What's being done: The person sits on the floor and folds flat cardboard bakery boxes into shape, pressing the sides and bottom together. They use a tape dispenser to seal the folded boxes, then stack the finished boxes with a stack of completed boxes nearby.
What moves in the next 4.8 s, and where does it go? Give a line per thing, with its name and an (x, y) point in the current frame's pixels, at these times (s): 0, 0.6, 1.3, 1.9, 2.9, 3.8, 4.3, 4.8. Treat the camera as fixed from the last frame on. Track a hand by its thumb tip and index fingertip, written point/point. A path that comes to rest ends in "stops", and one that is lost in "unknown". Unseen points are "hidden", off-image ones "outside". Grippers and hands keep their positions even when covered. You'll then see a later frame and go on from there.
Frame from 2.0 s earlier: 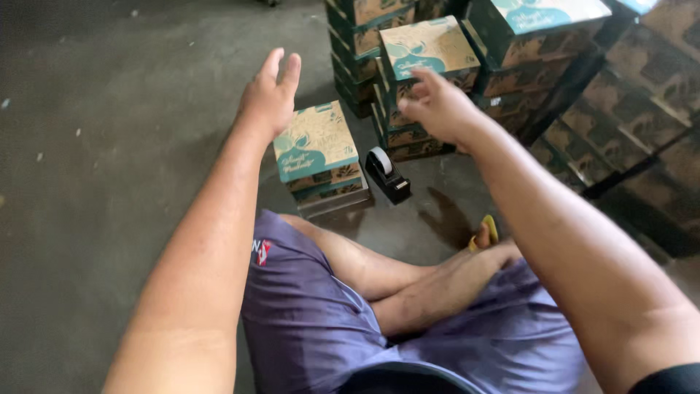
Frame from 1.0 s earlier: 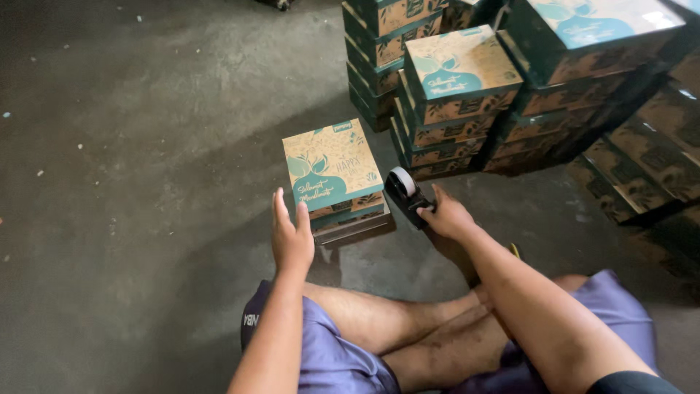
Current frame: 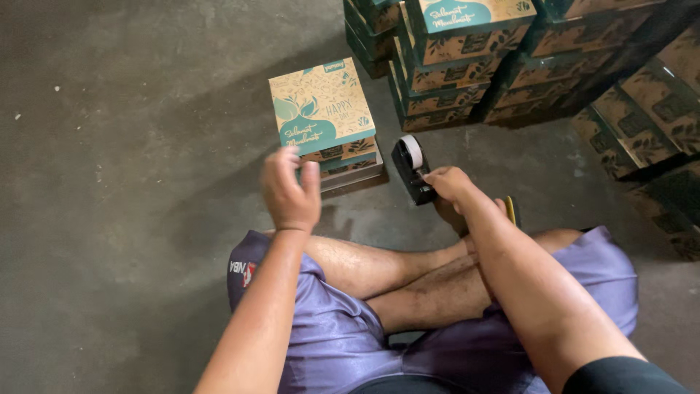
black tape dispenser: (413, 170) (406, 158) (402, 157) (403, 155) (402, 158) (398, 150) stops
strip of clear tape: hidden hidden (410, 200) (410, 202) (408, 208) (369, 173) (351, 172) (383, 181)
left hand: (314, 164)/(299, 152) (406, 186)/(405, 171) (401, 183)/(406, 167) (415, 186)/(405, 172) (408, 190)/(400, 174) (357, 145)/(359, 146) (327, 119)/(330, 120) (371, 168)/(381, 179)
right hand: (420, 172)/(421, 178) (405, 160)/(404, 166) (414, 214)/(416, 220) (405, 214)/(409, 222) (401, 222)/(406, 230) (378, 197)/(379, 207) (377, 204)/(380, 211) (387, 192)/(386, 197)

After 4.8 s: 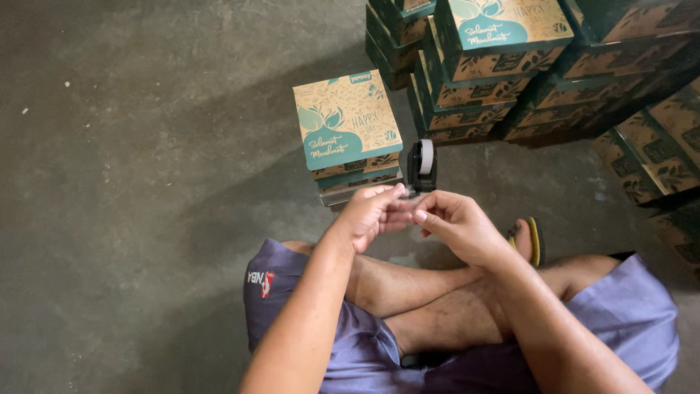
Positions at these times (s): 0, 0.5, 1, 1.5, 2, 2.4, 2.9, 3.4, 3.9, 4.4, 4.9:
kraft and teal bakery box: (348, 124) (348, 124) (348, 124) (348, 124) (348, 124) (348, 124) (347, 123) (355, 138) (355, 133) stops
strip of clear tape: (410, 200) (396, 179) (396, 189) (400, 188) (390, 178) (382, 173) (382, 172) (392, 178) stops
left hand: (397, 186)/(405, 197) (386, 143)/(384, 148) (379, 168)/(373, 191) (383, 169)/(388, 178) (383, 147)/(379, 149) (378, 136)/(367, 126) (329, 146)/(294, 133) (370, 178)/(351, 132) (367, 178)/(364, 142) (388, 177)/(386, 133) (389, 176)/(385, 139)
right hand: (416, 213)/(414, 218) (409, 200)/(409, 209) (405, 205)/(405, 212) (412, 219)/(412, 227) (398, 200)/(397, 206) (387, 187)/(388, 190) (383, 183)/(398, 152) (397, 194)/(410, 164) (389, 192)/(401, 165) (387, 184)/(395, 169) (392, 188)/(400, 169)

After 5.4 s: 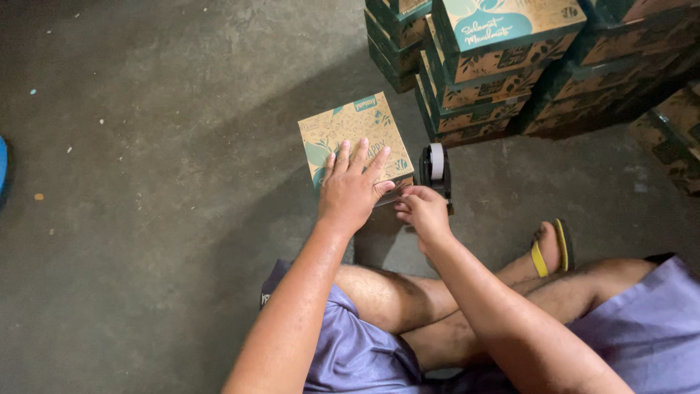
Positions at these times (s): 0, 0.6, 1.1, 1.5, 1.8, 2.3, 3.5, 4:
left hand: (393, 184)/(386, 148) (392, 197)/(389, 160) (372, 201)/(366, 164) (358, 201)/(350, 168) (358, 196)/(331, 162) (348, 208)/(307, 175) (442, 211)/(444, 185) (454, 215)/(441, 191)
right hand: (404, 195)/(400, 190) (408, 193)/(395, 186) (410, 167)/(418, 160) (428, 154)/(432, 152) (464, 175)/(460, 177) (445, 184)/(447, 189) (459, 246)/(459, 254) (445, 246)/(447, 254)

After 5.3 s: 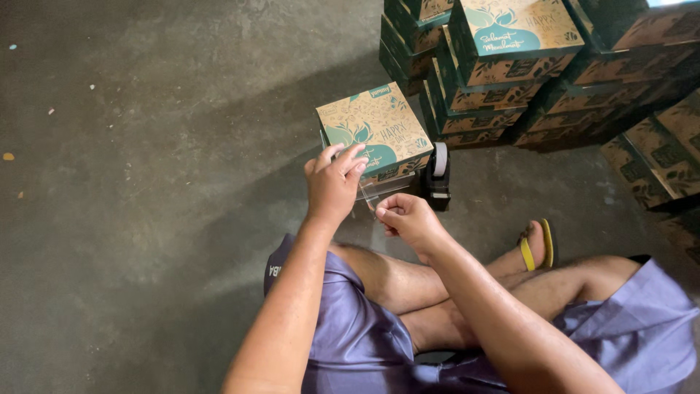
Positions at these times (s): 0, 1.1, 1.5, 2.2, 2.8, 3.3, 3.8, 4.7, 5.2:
kraft and teal bakery box: (374, 136) (377, 146) (378, 148) (371, 149) (434, 94) outside (547, 25) stops
left hand: (362, 165)/(362, 149) (352, 166)/(337, 154) (356, 168)/(333, 155) (347, 173)/(331, 162) (399, 121)/(388, 99) outside (505, 16)/outside (386, 179)/(374, 147) (375, 176)/(378, 151)
right hand: (377, 210)/(379, 214) (367, 199)/(368, 195) (371, 196)/(370, 194) (377, 194)/(370, 189) (493, 105)/(487, 89) outside (571, 24)/outside (458, 175)/(462, 170) (451, 176)/(462, 164)

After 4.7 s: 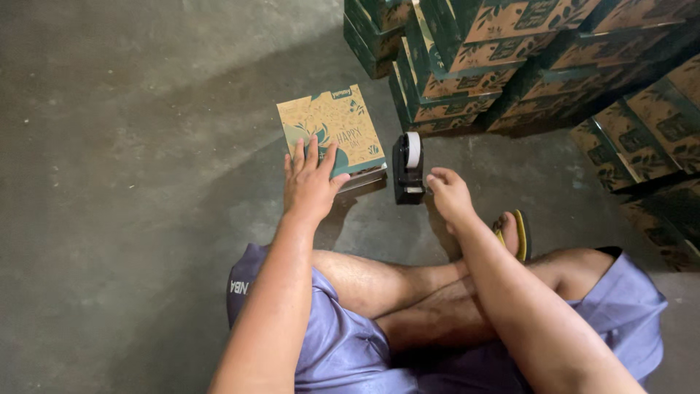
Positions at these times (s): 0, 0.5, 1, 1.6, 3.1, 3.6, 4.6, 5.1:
left hand: (348, 176)/(334, 141) (337, 172)/(338, 145) (335, 174)/(341, 148) (354, 174)/(353, 142) (408, 194)/(408, 176) (423, 200)/(408, 179) (410, 199)/(408, 180) (413, 197)/(408, 181)
right hand: (424, 168)/(428, 161) (417, 169)/(427, 155) (417, 170)/(414, 170) (414, 175)/(410, 183) (421, 240)/(422, 247) (420, 250)/(422, 256) (432, 249)/(428, 256) (434, 244)/(431, 252)

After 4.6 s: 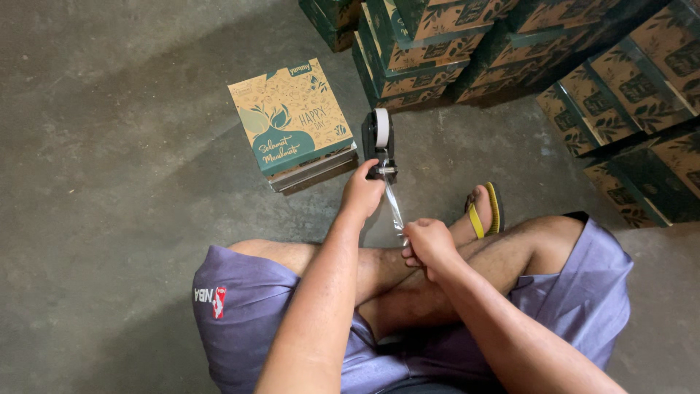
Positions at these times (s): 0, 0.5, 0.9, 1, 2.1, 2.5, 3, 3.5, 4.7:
strip of clear tape: (394, 207) (397, 206) (394, 204) (396, 205) (391, 196) (385, 205) (385, 200) (383, 200) (370, 204)
left hand: (382, 179)/(379, 159) (385, 177)/(379, 160) (377, 157)/(373, 148) (380, 148)/(371, 141) (379, 135)/(381, 126) (385, 131)/(382, 122) (378, 143)/(383, 130) (384, 167)/(382, 132) (363, 186)/(350, 194)
right hand: (408, 228)/(404, 237) (409, 224)/(407, 232) (408, 228)/(407, 237) (408, 228)/(406, 237) (396, 205)/(392, 210) (390, 206)/(388, 210) (392, 219)/(392, 226) (391, 220)/(390, 226) (381, 217)/(380, 223)

